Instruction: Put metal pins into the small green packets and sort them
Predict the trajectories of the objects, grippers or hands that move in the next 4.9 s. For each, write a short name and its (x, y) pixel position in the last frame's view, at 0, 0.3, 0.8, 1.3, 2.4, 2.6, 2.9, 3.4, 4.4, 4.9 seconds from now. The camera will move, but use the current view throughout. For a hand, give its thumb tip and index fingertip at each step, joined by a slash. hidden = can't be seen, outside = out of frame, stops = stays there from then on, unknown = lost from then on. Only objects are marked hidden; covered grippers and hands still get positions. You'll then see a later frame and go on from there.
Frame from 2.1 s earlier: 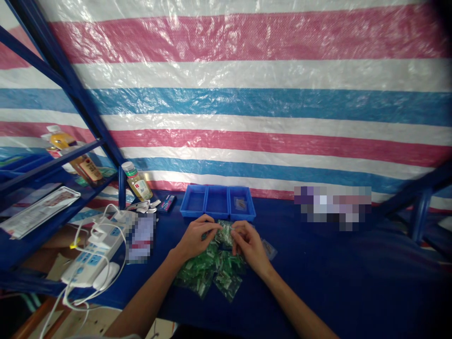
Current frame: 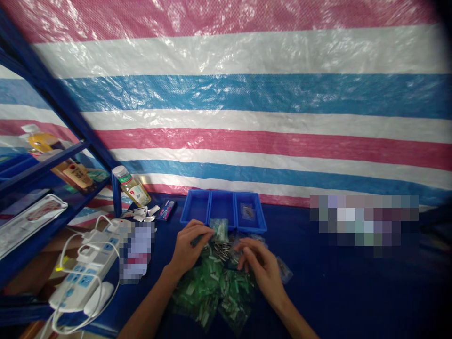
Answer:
small green packet: (219, 230) (202, 205) (199, 209) stops
left hand: (209, 233)/(211, 232) (195, 207)/(197, 202) (218, 244)/(219, 243) (220, 257)/(219, 255) (221, 256)/(222, 254) (225, 260)/(228, 253) (229, 266)/(231, 265) (229, 265)/(230, 266) stops
right hand: (245, 250)/(239, 245) (248, 251)/(242, 253) (246, 251)/(243, 254) (238, 264)/(241, 264) (238, 264)/(238, 267) (238, 263)/(235, 265) (236, 265)/(230, 265) (236, 266)/(229, 265) (237, 264)/(230, 263) (238, 261)/(232, 262)

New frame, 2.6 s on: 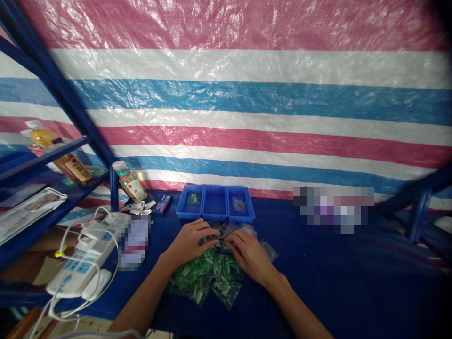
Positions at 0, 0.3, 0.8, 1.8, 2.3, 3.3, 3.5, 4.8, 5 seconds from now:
left hand: (217, 241)/(220, 236) (221, 246)/(222, 246) stops

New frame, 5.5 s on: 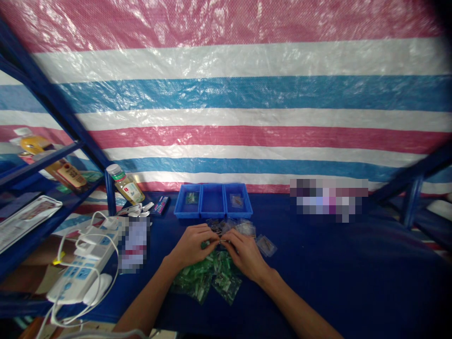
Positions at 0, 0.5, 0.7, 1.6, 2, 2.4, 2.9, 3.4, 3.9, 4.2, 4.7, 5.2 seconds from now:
small metal pin: (220, 240) (221, 239) (221, 240) (221, 238) (217, 236) (219, 237) (221, 239) (221, 240) (223, 239) (221, 238) (218, 236) (207, 202)
left hand: (217, 242)/(219, 244) (219, 243)/(221, 244) (219, 242)/(221, 245) (218, 241)/(219, 242) (215, 238)/(216, 239) (216, 239)/(217, 239) (218, 241)/(221, 242) (219, 242)/(222, 245) (219, 242)/(221, 244) (218, 240)/(219, 242) (216, 238)/(216, 240) (207, 206)/(206, 199)
right hand: (224, 243)/(220, 244) (225, 243)/(222, 248) (225, 243)/(222, 248) (227, 240)/(224, 244) (231, 236)/(228, 240) (229, 238)/(226, 241) (226, 242)/(222, 246) (226, 243)/(222, 246) (227, 240)/(225, 244) (228, 239)/(226, 242) (229, 238)/(226, 241) (232, 236)/(230, 240)

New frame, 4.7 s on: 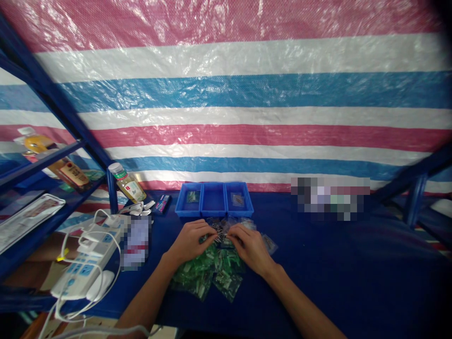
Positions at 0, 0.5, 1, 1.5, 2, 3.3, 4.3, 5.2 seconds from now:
small metal pin: (218, 234) (207, 201) stops
left hand: (216, 236)/(217, 238) (208, 204)/(207, 197) (210, 231)/(212, 230) (214, 237)/(216, 233) (216, 237)/(219, 238) stops
right hand: (230, 236)/(227, 239) (233, 234)/(230, 238) (222, 245)/(222, 245) (224, 240)/(223, 243) (225, 238)/(222, 240) (227, 238)/(224, 241) (229, 236)/(227, 239) (230, 237)/(228, 242)

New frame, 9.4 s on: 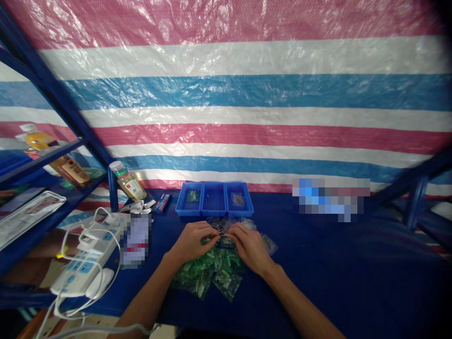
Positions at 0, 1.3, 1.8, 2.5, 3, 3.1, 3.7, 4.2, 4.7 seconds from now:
small green packet: hidden (212, 255) (225, 233) (223, 237) (222, 238) (221, 237) (224, 231) (222, 235) (222, 238)
left hand: (217, 238)/(219, 240) (208, 224)/(211, 221) (218, 237)/(218, 234) (220, 240)/(219, 239) (222, 242)/(221, 241) (221, 241)/(219, 243) (220, 239)/(221, 236) (213, 233)/(223, 230) (221, 242)/(223, 238)
right hand: (230, 235)/(226, 239) (213, 261)/(213, 258) (232, 230)/(231, 233) (224, 239)/(230, 245) (225, 238)/(231, 246) (223, 239)/(226, 242) (229, 235)/(229, 225) (232, 238)/(225, 231) (226, 240)/(223, 245)

